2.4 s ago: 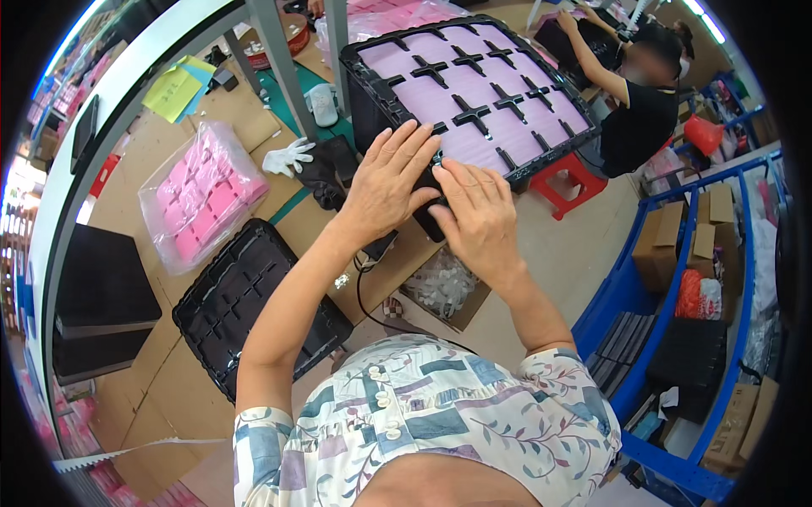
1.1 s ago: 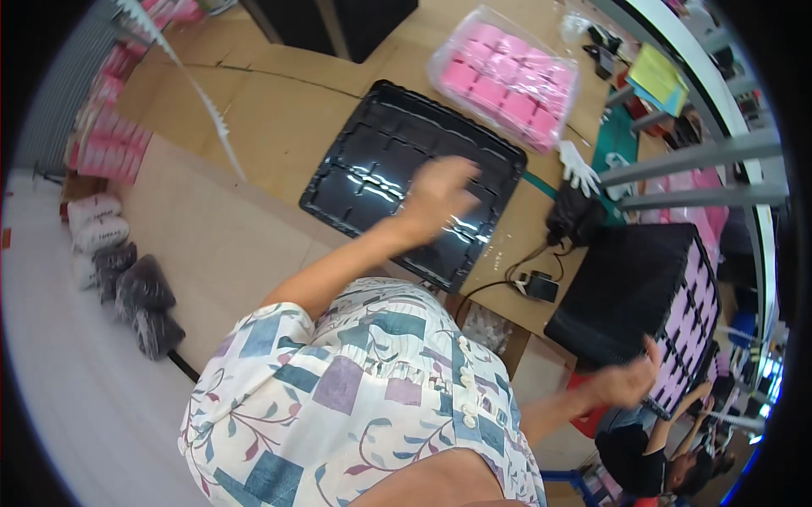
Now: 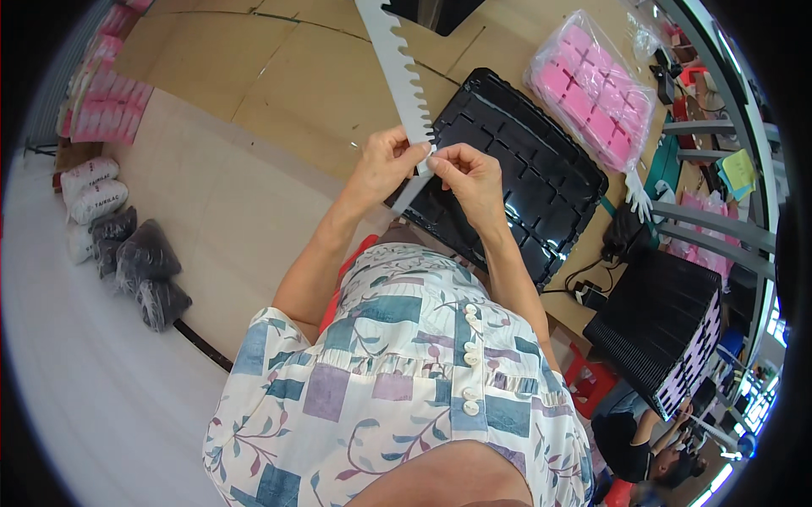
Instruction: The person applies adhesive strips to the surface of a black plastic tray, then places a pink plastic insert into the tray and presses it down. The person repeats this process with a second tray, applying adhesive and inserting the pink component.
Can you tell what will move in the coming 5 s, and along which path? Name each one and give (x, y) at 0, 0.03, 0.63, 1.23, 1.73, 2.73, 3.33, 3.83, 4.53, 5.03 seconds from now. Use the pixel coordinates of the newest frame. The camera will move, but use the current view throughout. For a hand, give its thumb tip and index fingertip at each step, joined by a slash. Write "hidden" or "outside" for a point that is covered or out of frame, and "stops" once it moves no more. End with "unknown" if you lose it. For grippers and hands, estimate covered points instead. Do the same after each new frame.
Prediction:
long white strip of adhesive tabs: (401, 76) (400, 80) (325, 151) (335, 123) (315, 118) (281, 140) (245, 130) (250, 121) (387, 77) (411, 95)
small white adhesive tab: hidden hidden hidden (421, 162) (448, 160) (417, 197) (424, 190) hidden hidden hidden
left hand: (429, 145)/(429, 148) (426, 145)/(428, 146) (418, 175)/(413, 150) (418, 172)/(412, 149) (368, 158)/(361, 137) (334, 162)/(336, 154) (345, 159)/(345, 150) (377, 179)/(377, 168) (411, 171)/(399, 157) (426, 183)/(421, 174)
right hand: (432, 163)/(433, 163) (433, 163)/(435, 162) (421, 170)/(426, 164) (424, 163)/(431, 157) (454, 163)/(458, 170) (425, 194)/(435, 192) (433, 193)/(435, 189) (392, 182)/(375, 181) (418, 194)/(417, 200) (407, 227)/(411, 213)

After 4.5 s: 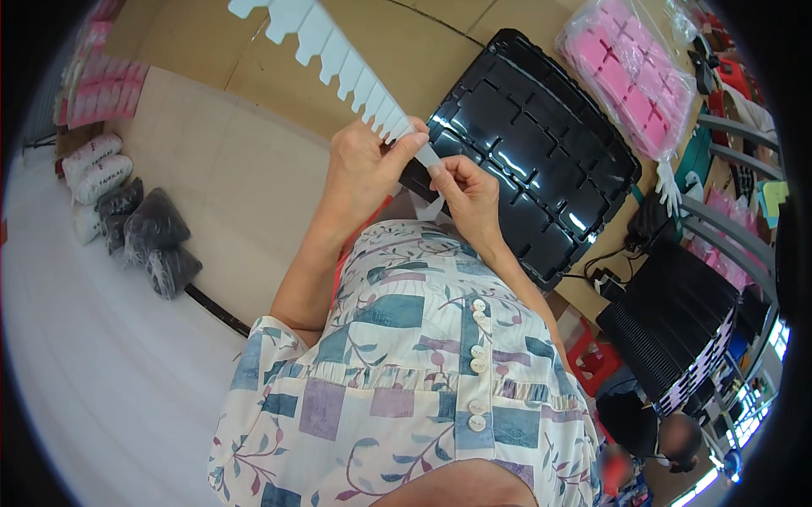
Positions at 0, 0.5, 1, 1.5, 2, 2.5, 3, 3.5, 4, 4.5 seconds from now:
long white strip of adhesive tabs: (353, 74) (392, 73) (396, 79) (428, 87) (457, 93) (390, 104) (358, 92) (392, 65) (381, 53) (382, 29)
small white adhesive tab: hidden hidden hidden hidden hidden hidden hidden (438, 152) (517, 91) (512, 60)
left hand: (424, 148)/(411, 130) (442, 153)/(437, 144) (442, 164)/(437, 155) (444, 164)/(438, 148) (454, 155)/(449, 142) (381, 206)/(413, 175) (388, 146)/(389, 132) (432, 138)/(435, 133) (436, 136)/(444, 125) (443, 141)/(448, 137)
right hand: (432, 170)/(431, 175) (419, 202)/(424, 187) (412, 199)/(419, 185) (417, 189)/(425, 181) (460, 166)/(448, 163) (417, 222)/(402, 221) (412, 167)/(409, 160) (442, 159)/(446, 155) (526, 91)/(521, 93) (517, 57)/(524, 60)

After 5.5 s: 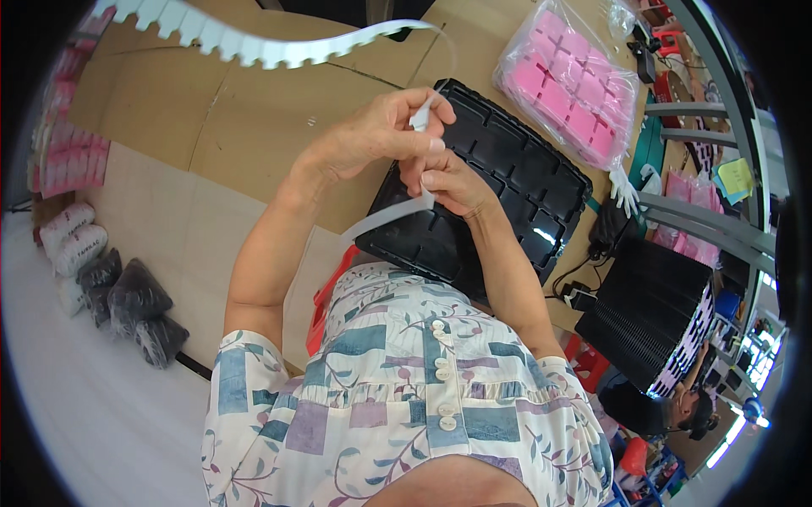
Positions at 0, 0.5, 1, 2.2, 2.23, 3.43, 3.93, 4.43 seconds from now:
long white strip of adhesive tabs: (355, 38) (358, 50) (417, 51) (427, 60) (426, 60) (413, 60) (407, 49) (406, 49)
left hand: (434, 142)/(447, 125) (452, 109)/(451, 101) (444, 103)/(444, 102) (437, 100)/(437, 94) (438, 100)/(437, 94) (437, 101)/(438, 98) (437, 101)/(435, 97) (434, 100)/(446, 58)
right hand: (417, 172)/(410, 179) (446, 135)/(448, 145) (438, 130)/(445, 138) (432, 150)/(439, 119) (431, 151)/(440, 119) (451, 138)/(450, 122) (431, 139)/(433, 116) (448, 108)/(453, 108)

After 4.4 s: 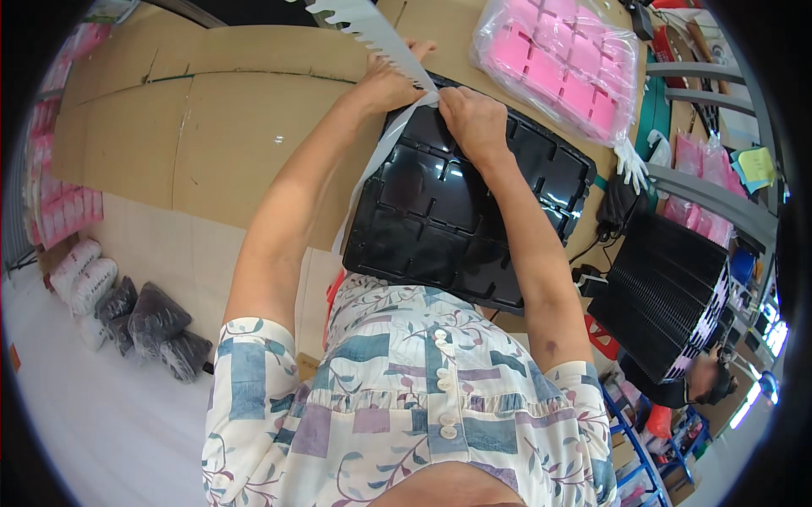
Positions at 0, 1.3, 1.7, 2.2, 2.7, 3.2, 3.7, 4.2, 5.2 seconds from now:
long white strip of adhesive tabs: (391, 46) (377, 85) (268, 188) (316, 88) (329, 121) (359, 110) (362, 143) (358, 148) (348, 143)
small white adhesive tab: hidden hidden hidden (437, 190) (448, 211) (561, 163) (554, 160) (552, 158) hidden
left hand: (428, 93)/(433, 48) (403, 127)/(423, 103) (344, 175)/(346, 166) (424, 190)/(429, 176) (440, 182)/(447, 174) (459, 230)/(462, 227) (463, 235)/(466, 235) (473, 237)/(475, 237) (487, 214)/(488, 208)
right hand: (442, 100)/(447, 99) (454, 144)/(445, 153) (427, 233)/(420, 225) (442, 196)/(443, 198) (455, 218)/(462, 225) (566, 160)/(566, 159) (559, 156)/(561, 155) (556, 155)/(561, 157) (530, 209)/(525, 198)

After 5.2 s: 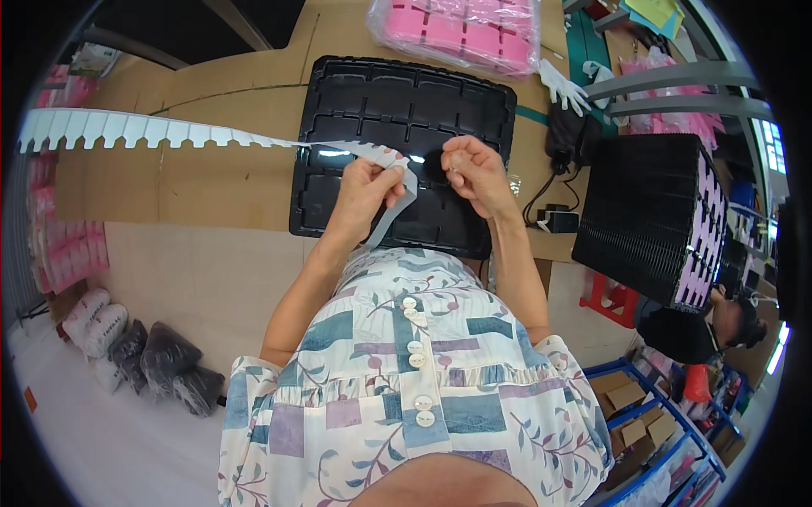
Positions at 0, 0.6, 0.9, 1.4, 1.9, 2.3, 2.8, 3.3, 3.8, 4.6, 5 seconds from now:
long white strip of adhesive tabs: (254, 138) (292, 135) (287, 129) (292, 122) (306, 114) (297, 122) (297, 123) (286, 121) (320, 126) (314, 127) (295, 157)
small white adhesive tab: hidden hidden hidden hidden hidden hidden hidden hidden hidden (427, 175) (476, 233)
left hand: (403, 169)/(406, 164) (409, 178)/(412, 173) (413, 175)/(419, 172) (415, 175)/(418, 170) (416, 177)/(421, 174) (411, 178)/(416, 177) (409, 178)/(414, 178) (411, 175)/(415, 173) (420, 170)/(423, 164) (413, 156)/(422, 168) (350, 173)/(359, 178)
right hand: (453, 154)/(447, 146) (489, 105)/(487, 94) (494, 107)/(493, 101) (491, 109)/(495, 106) (492, 109)/(507, 109) (489, 112)/(509, 110) (495, 107)/(497, 103) (487, 131)/(492, 126) (475, 151)/(468, 154) (436, 183)/(439, 180) (484, 228)/(488, 226)

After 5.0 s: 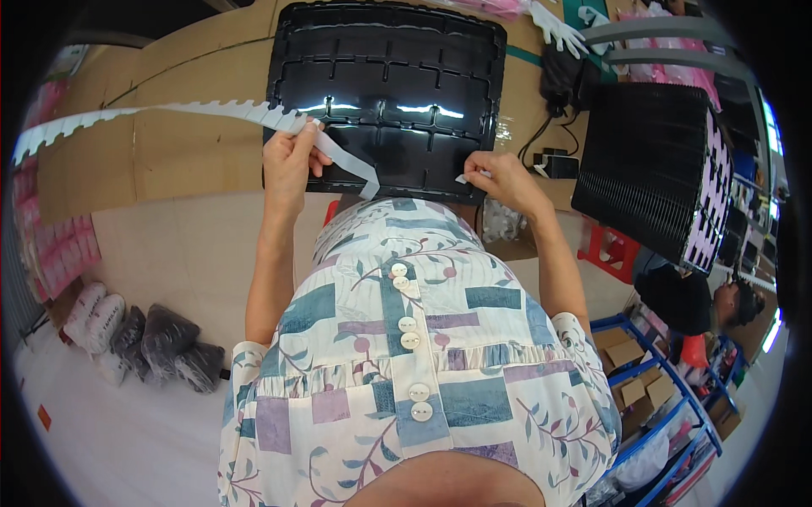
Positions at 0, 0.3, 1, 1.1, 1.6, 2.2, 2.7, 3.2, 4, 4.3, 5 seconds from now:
long white strip of adhesive tabs: (222, 109) (235, 106) (227, 98) (226, 97) (155, 153) (50, 161) stops
small white adhesive tab: (461, 179) (457, 168) (456, 167) (455, 166) (528, 211) hidden hidden hidden hidden hidden hidden
pink plastic insert sheet: (488, 4) (488, 4) (488, 4) (488, 4) (488, 4) (488, 4) (488, 4) outside outside outside (367, 22)
left hand: (313, 123)/(325, 127) (331, 125)/(342, 130) unknown
right hand: (470, 173)/(475, 171) (462, 166)/(469, 161) (463, 163)/(469, 165) (462, 163)/(469, 167) (529, 209)/(527, 217) (533, 233)/(535, 235) (536, 166)/(529, 155) outside outside outside (483, 101)/(479, 105)

